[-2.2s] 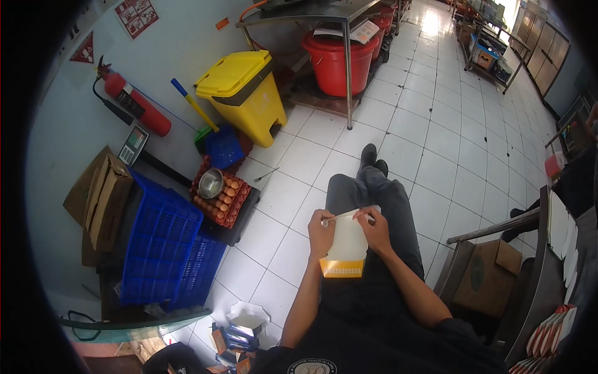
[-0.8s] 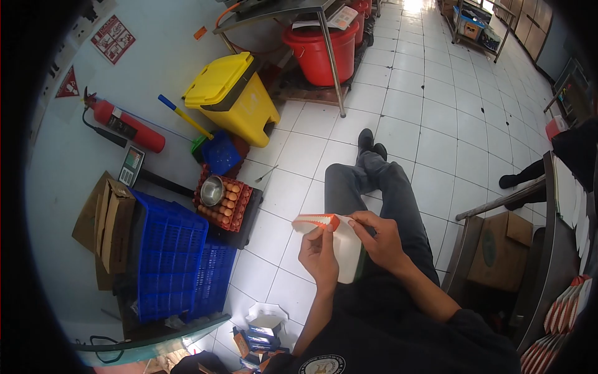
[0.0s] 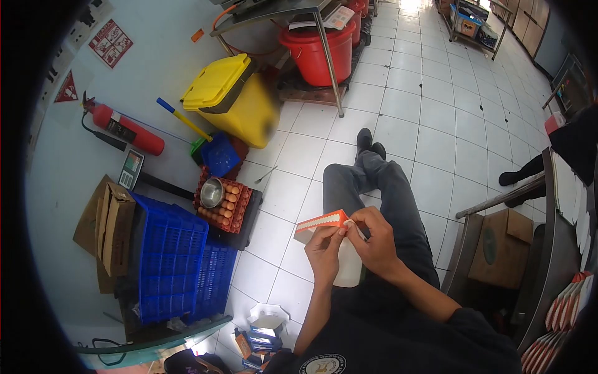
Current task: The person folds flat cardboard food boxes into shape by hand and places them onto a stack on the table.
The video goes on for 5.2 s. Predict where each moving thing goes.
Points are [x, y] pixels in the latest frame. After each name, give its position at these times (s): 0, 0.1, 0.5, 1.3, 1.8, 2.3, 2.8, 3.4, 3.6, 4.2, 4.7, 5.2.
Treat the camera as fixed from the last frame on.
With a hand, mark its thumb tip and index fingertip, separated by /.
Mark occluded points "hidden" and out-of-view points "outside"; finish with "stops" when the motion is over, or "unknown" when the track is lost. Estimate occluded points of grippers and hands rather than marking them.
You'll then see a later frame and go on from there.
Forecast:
printed cardboard food box: [335, 243] [334, 243] [332, 247] [335, 242] [327, 240] [324, 229] [355, 234] [351, 249] [359, 244] [382, 225] [380, 231] [385, 233]
left hand: [342, 231]/[341, 227] [343, 231]/[341, 226] [342, 234]/[337, 230] [346, 227]/[345, 221] [346, 222]/[345, 215] [351, 225]/[353, 211] [333, 226]/[325, 209] [341, 227]/[334, 211] [343, 228]/[338, 219] [347, 223]/[344, 219] [352, 223]/[350, 221] [362, 234]/[352, 232]
right hand: [349, 224]/[352, 222] [349, 225]/[353, 222] [346, 233]/[347, 229] [355, 224]/[352, 219] [351, 226]/[346, 219] [353, 218]/[351, 206] [380, 201]/[381, 202] [345, 221]/[347, 218] [352, 222]/[349, 215] [358, 225]/[354, 218] [361, 225]/[358, 216] [362, 233]/[356, 226]

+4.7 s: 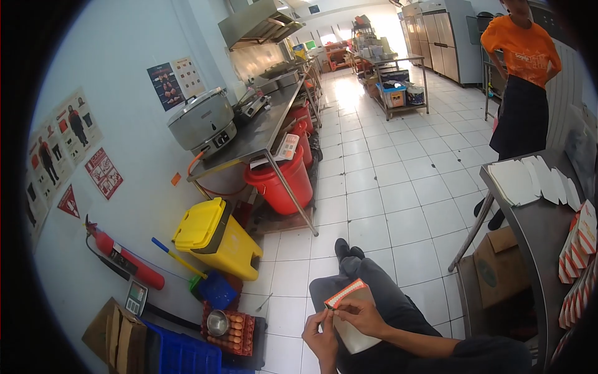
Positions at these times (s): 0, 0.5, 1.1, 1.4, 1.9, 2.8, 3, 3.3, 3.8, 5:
printed cardboard food box: [353, 313] [357, 314] [358, 313] [362, 310] [359, 314] [356, 346] [349, 330] [347, 334] [383, 335] [574, 231]
left hand: [329, 315]/[327, 314] [338, 320]/[330, 320] [344, 319]/[334, 322] [343, 315]/[334, 318] [338, 312]/[332, 311] [330, 315]/[326, 309] [332, 325]/[329, 317] [331, 334]/[330, 325] [361, 329]/[353, 314] [369, 317]/[365, 316]
right hand: [337, 314]/[333, 309] [340, 320]/[335, 316] [345, 316]/[339, 318] [345, 313]/[342, 313] [344, 309]/[341, 305] [353, 307]/[351, 314] [360, 290]/[353, 301] [350, 298]/[346, 312] [382, 328]/[386, 329] [564, 237]/[581, 231]

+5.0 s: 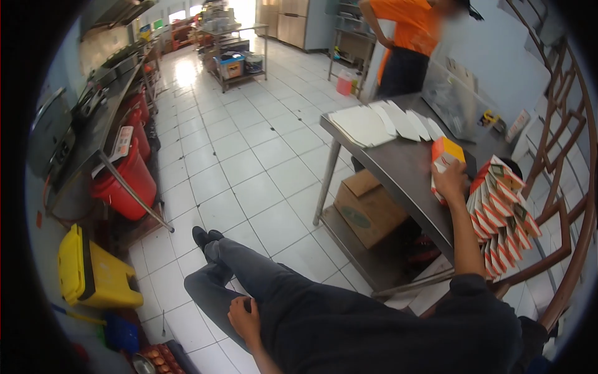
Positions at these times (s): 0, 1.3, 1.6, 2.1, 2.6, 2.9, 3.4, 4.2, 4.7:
printed cardboard food box: [447, 161] [441, 147] stops
printed cardboard food box: [409, 123] [200, 260] [189, 299] [200, 319] [195, 312] [198, 314] [199, 313] [195, 314] [192, 320]
left hand: [253, 301]/[248, 301] [238, 288]/[213, 285] [204, 324]/[203, 320] [198, 332]/[194, 333] [225, 332]/[219, 329] [235, 339]/[223, 332] [238, 337]/[233, 337] [232, 321]/[227, 323] [228, 321]/[229, 317]
right hand: [435, 168]/[456, 160] [223, 278]/[218, 275] [229, 304]/[219, 273] [231, 305]/[232, 297] [236, 325]/[220, 311] [242, 328]/[226, 316] [243, 325]/[240, 317] [227, 305]/[230, 307] [226, 312]/[228, 312]

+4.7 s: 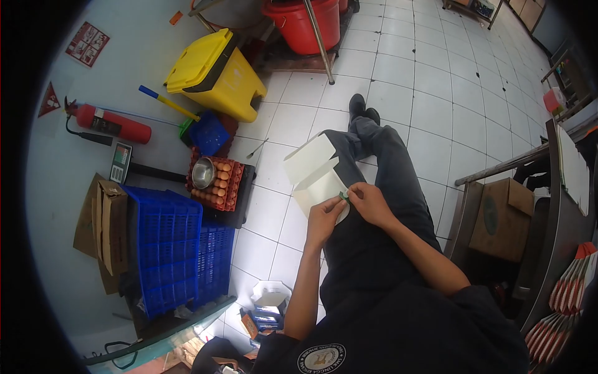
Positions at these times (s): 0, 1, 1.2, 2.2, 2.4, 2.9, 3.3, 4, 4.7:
printed cardboard food box: [316, 178] [315, 176] [320, 177] [326, 167] [328, 167] [343, 169] [343, 174] [331, 179] [341, 204]
left hand: [344, 202]/[346, 198] [314, 204]/[293, 197] [316, 206]/[315, 205] [335, 208]/[334, 208] [337, 209]/[336, 208] [343, 213]/[337, 213] [343, 216]/[337, 217] [324, 211]/[317, 183] [322, 199]/[317, 201]
right hand: [350, 193]/[350, 194] [358, 193]/[362, 193] [352, 195]/[355, 189] [344, 208]/[344, 211] [342, 207]/[341, 206] [343, 215]/[343, 217] [351, 212]/[355, 210] [349, 198]/[343, 184] [354, 192]/[350, 181]

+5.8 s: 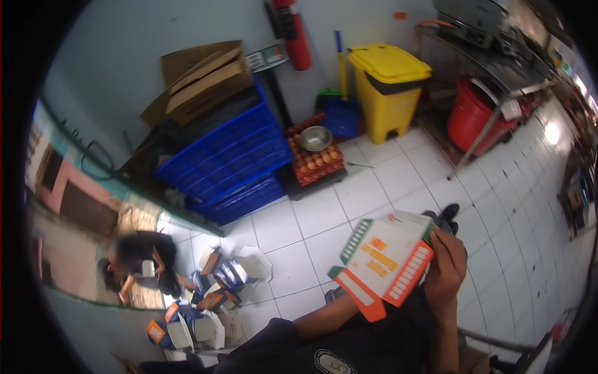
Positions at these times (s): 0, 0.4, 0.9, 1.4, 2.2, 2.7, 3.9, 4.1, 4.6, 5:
printed cardboard food box: [385, 262] [395, 250] [403, 271] [408, 268] [429, 265] [439, 278] [450, 274] [442, 278] [431, 284] [424, 268]
left hand: [393, 246]/[394, 229] [408, 233]/[408, 218] [422, 245]/[421, 233] [432, 255]/[431, 245] [412, 259]/[416, 243] [428, 278]/[433, 265] [436, 267]/[435, 267] [432, 267]/[432, 265] [421, 266]/[421, 262] [405, 264]/[405, 249]
right hand: [430, 249]/[434, 233] [443, 248]/[449, 236] [458, 262]/[459, 254] [434, 281]/[447, 260] [435, 268]/[438, 271] [437, 267]/[426, 264] [439, 265]/[434, 263] [427, 271]/[431, 263] [413, 274]/[419, 264] [442, 272]/[451, 266]

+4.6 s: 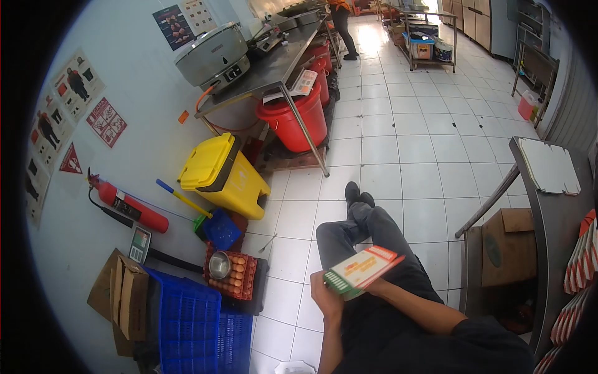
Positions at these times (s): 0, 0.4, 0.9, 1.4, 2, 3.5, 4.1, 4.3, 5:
printed cardboard food box: [362, 271] [342, 270] [345, 275] [340, 274] [343, 274] [321, 270] [321, 288] [309, 289] [314, 287]
left hand: [332, 276]/[327, 275] [327, 284]/[317, 275] [339, 282]/[324, 270] [330, 266]/[309, 269] [326, 263]/[319, 260] [312, 266]/[319, 259] [325, 273]/[322, 268] [324, 271]/[321, 268] [325, 269]/[324, 261]
right hand: [343, 281]/[342, 269] [356, 257]/[360, 245] [346, 269]/[345, 259] [341, 263]/[348, 243] [339, 263]/[340, 254] [333, 265]/[325, 256] [330, 272]/[324, 265] stops

